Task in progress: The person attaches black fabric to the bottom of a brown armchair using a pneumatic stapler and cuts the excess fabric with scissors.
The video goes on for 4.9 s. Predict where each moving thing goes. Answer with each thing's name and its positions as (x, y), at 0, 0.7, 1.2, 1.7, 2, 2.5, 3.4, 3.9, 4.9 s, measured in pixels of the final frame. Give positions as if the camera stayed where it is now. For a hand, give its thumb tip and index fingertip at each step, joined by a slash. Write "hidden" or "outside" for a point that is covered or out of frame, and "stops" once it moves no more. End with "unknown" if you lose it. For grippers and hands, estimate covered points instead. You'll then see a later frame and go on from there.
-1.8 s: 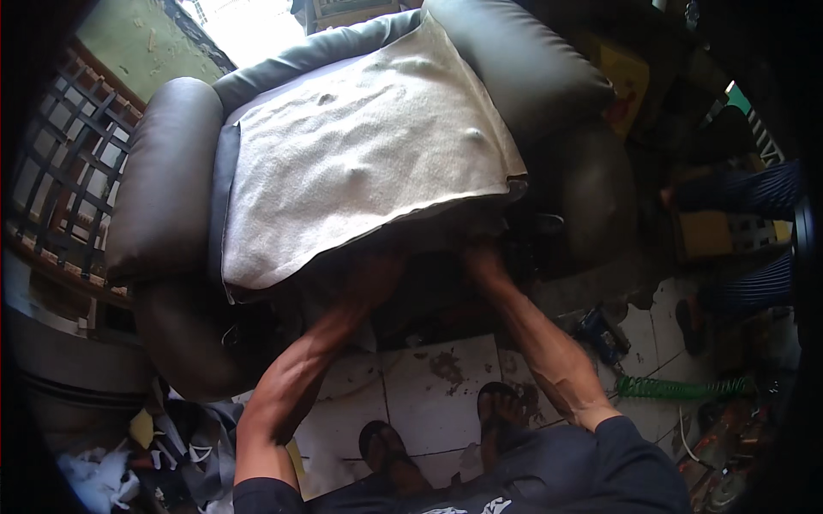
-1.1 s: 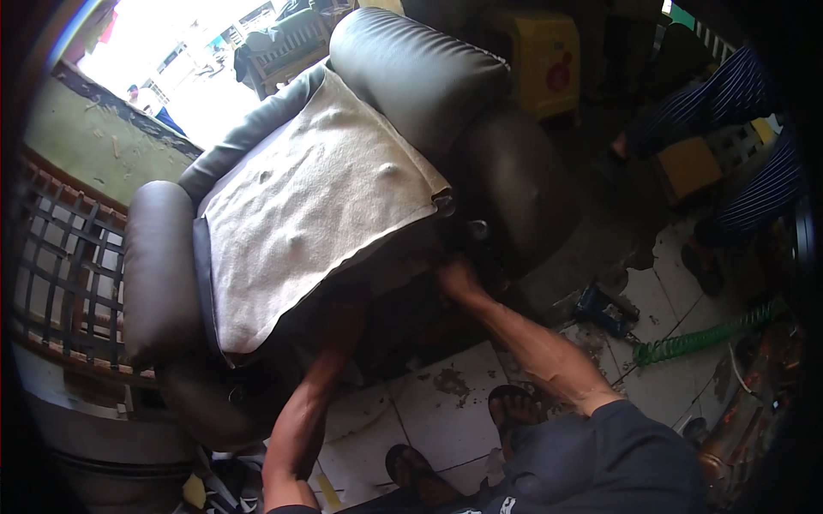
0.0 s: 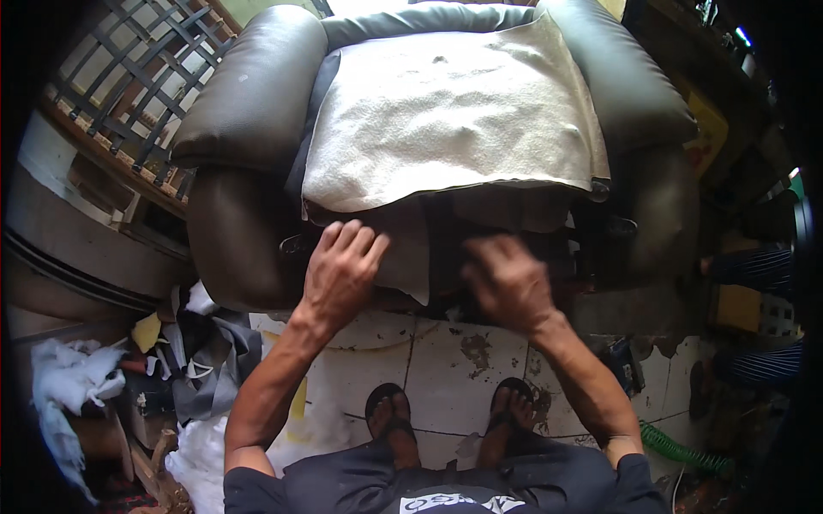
black fabric panel with beige backing: (457, 122) (457, 122) (447, 113) (509, 324) (460, 292) (469, 286) (455, 301) (459, 283) (483, 275)
left hand: (373, 257)/(381, 239) (357, 230)/(359, 219) (336, 119)/(313, 101) (291, 362)/(291, 358) (265, 323)/(269, 318) (340, 277)/(317, 270) (306, 289)/(307, 297) (313, 284)/(305, 285) (520, 184)/(561, 177)
right hand: (476, 270)/(474, 242) (442, 245)/(442, 240) (553, 116)/(574, 93) (600, 199)/(612, 179) (608, 301)/(609, 290) (673, 283)/(672, 280) (579, 308)/(569, 313) (560, 245)/(563, 253) (535, 222)/(534, 215)

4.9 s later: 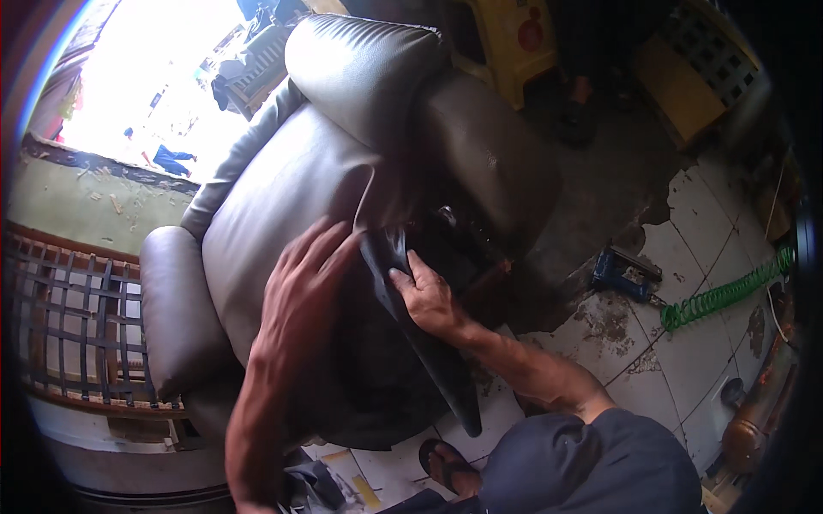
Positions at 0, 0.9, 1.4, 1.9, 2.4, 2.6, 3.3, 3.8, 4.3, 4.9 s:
black fabric panel with beige backing: (379, 347) (398, 328) (393, 341) (392, 343) (385, 349) (392, 347) (391, 339) (383, 339) (384, 345) (388, 348)
left hand: (332, 274)/(354, 237) (408, 246)/(420, 231) (442, 308)/(438, 270) (464, 310)/(461, 270) (459, 321)/(459, 285) (462, 318)/(463, 283) (459, 315)/(459, 281) (452, 306)/(455, 277) (433, 225)/(430, 187) (437, 219)/(434, 184)
right hand: (394, 267)/(404, 249) (448, 285)/(455, 272) (465, 287)/(476, 286) (477, 250)/(459, 263) (446, 279)/(454, 265) (473, 264)/(482, 251) (469, 262)/(477, 270) (467, 267)/(472, 263) (468, 262)/(471, 258) (474, 262)/(477, 254)

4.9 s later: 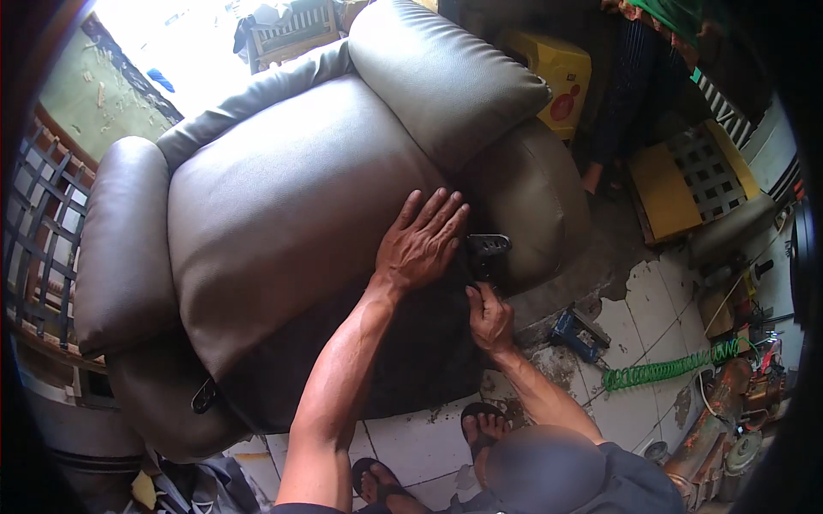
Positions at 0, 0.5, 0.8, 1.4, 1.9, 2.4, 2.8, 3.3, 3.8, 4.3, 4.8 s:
black fabric panel with beige backing: (366, 353) (365, 350) (365, 350) (368, 349) (367, 350) (368, 348) (370, 347) (407, 337) (398, 337) (442, 343) (355, 303)
left hand: (456, 238)/(466, 205) (454, 238)/(464, 204) (453, 239)/(463, 205) (453, 240)/(462, 206) (453, 238)/(462, 205) (451, 239)/(461, 204) (444, 238)/(457, 203) (429, 240)/(438, 206) (422, 240)/(431, 203) (437, 245)/(441, 234) (309, 189)/(318, 188)
right hand: (470, 290)/(473, 284) (470, 289)/(472, 287) (469, 290)/(471, 288) (469, 290)/(472, 288) (468, 290)/(472, 288) (467, 291)/(471, 289) (463, 291)/(467, 290) (451, 296)/(458, 294) (446, 305)/(450, 298) (462, 273)/(429, 233) (349, 249)/(349, 185)

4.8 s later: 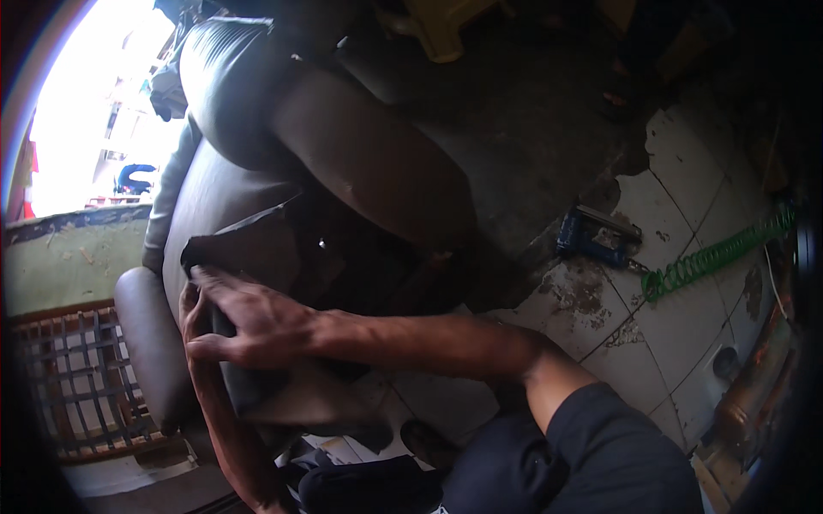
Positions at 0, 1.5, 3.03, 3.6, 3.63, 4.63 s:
black fabric panel with beige backing: (276, 341) (303, 312) (282, 325) (321, 332) (321, 335) (353, 358)
left hand: (207, 274)/(222, 256) (222, 215)/(223, 207) (216, 248)/(224, 233) (377, 365)/(366, 333) (367, 375)/(355, 347) (319, 433)/(324, 432)
right hand: (207, 343)/(213, 267) (328, 305)/(310, 265) (341, 260)/(341, 237) (436, 267)/(421, 243) (429, 266)/(416, 241) (457, 239)/(472, 241)

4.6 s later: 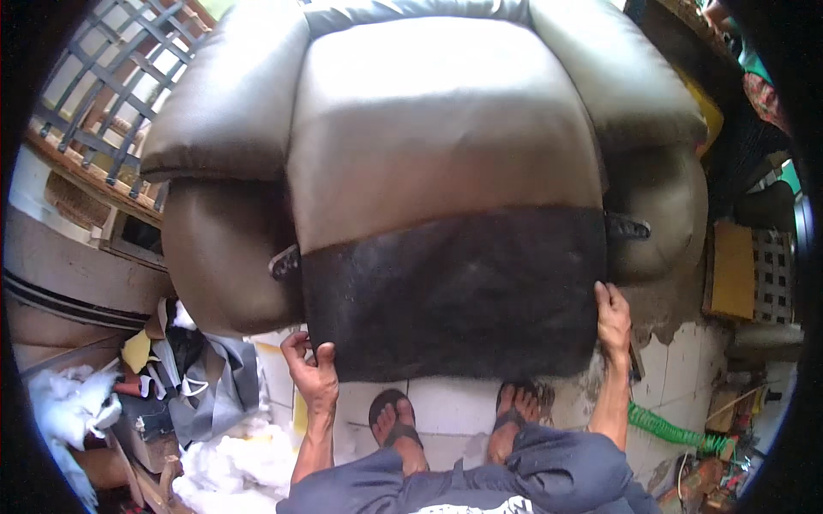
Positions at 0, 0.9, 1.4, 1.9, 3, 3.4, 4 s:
black fabric panel with beige backing: (453, 296) (467, 270) (462, 276) (453, 283) (459, 277) (511, 281) (527, 306)
left hand: (319, 338)/(318, 340) (319, 324)/(323, 330) (313, 332)/(312, 332) (305, 335)/(298, 328) (538, 302)/(572, 292) (540, 302)/(572, 273) (524, 306)/(560, 270)
right hand: (603, 283)/(599, 291) (589, 285)/(588, 284) (593, 290)/(579, 295) (576, 299)/(566, 299) (553, 292)/(545, 302) (576, 323)/(562, 337) (567, 333)/(570, 344)

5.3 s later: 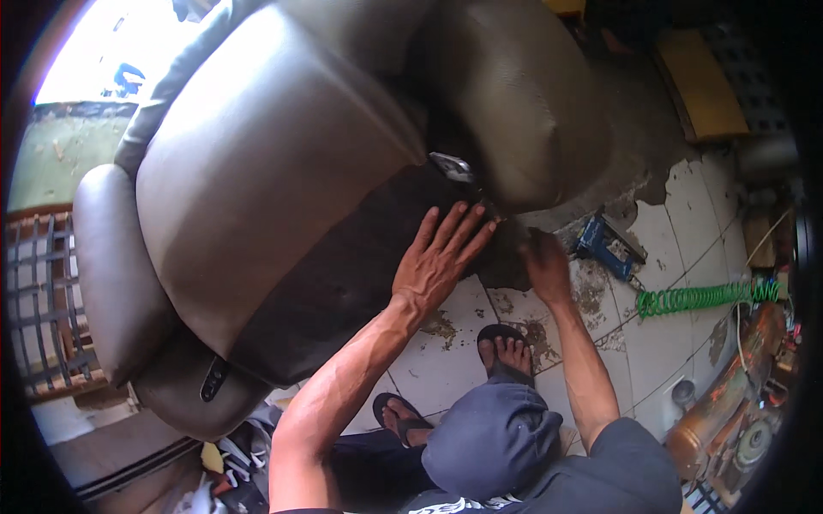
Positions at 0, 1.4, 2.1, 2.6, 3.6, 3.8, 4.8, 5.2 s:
black fabric panel with beige backing: (354, 276) (356, 283) (365, 280) (365, 282) (338, 300) (340, 298) (369, 272) (372, 278)
blue pneumatic stapler with green hose: (608, 248) (529, 244) (539, 238) (524, 243) (556, 218) (567, 200) (577, 174) (577, 184)
left hand: (454, 257)/(491, 223) (474, 255)/(498, 228) (474, 253)/(505, 224) (473, 254)/(495, 231) (293, 374)/(274, 380) (298, 363)/(295, 366) (331, 367)/(349, 356) (340, 350)/(358, 325)
right hand: (525, 249)/(532, 231) (524, 265)/(531, 261) (527, 257)/(529, 247) (513, 265)/(520, 257) (541, 236)/(546, 240) (557, 215)/(564, 217) (564, 206)/(581, 186) (551, 210)/(569, 194)

